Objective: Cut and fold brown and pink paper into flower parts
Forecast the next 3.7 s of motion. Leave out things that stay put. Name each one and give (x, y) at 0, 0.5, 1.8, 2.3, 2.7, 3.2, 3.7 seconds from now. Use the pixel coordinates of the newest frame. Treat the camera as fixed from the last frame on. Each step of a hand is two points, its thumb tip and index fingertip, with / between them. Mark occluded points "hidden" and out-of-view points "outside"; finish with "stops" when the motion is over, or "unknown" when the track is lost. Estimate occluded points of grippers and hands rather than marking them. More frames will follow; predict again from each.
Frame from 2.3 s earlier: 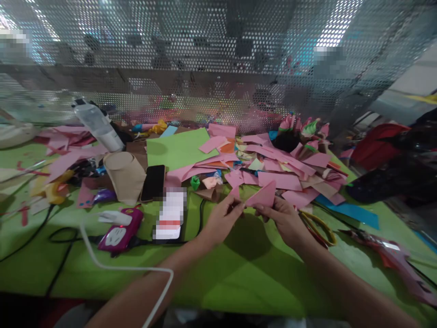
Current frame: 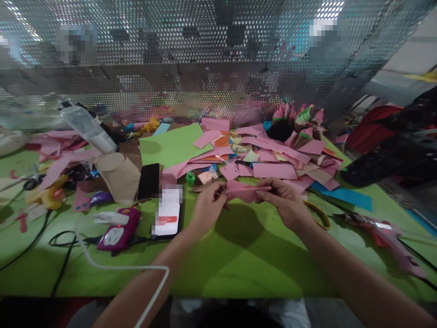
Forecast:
large pink paper triangle: (247, 193) (246, 190) (240, 195) (246, 205) (250, 199) (251, 196) (249, 205)
left hand: (228, 193)/(232, 190) (232, 193)/(234, 190) (233, 195)/(239, 189) (236, 203)/(245, 190) (237, 198)/(239, 199) (235, 195)/(237, 199) (239, 202)/(241, 205)
right hand: (256, 193)/(257, 189) (260, 194)/(262, 195) (256, 198)/(248, 200) (247, 199)/(246, 199) (252, 193)/(253, 194) (255, 191)/(257, 192) (249, 197)/(249, 198)

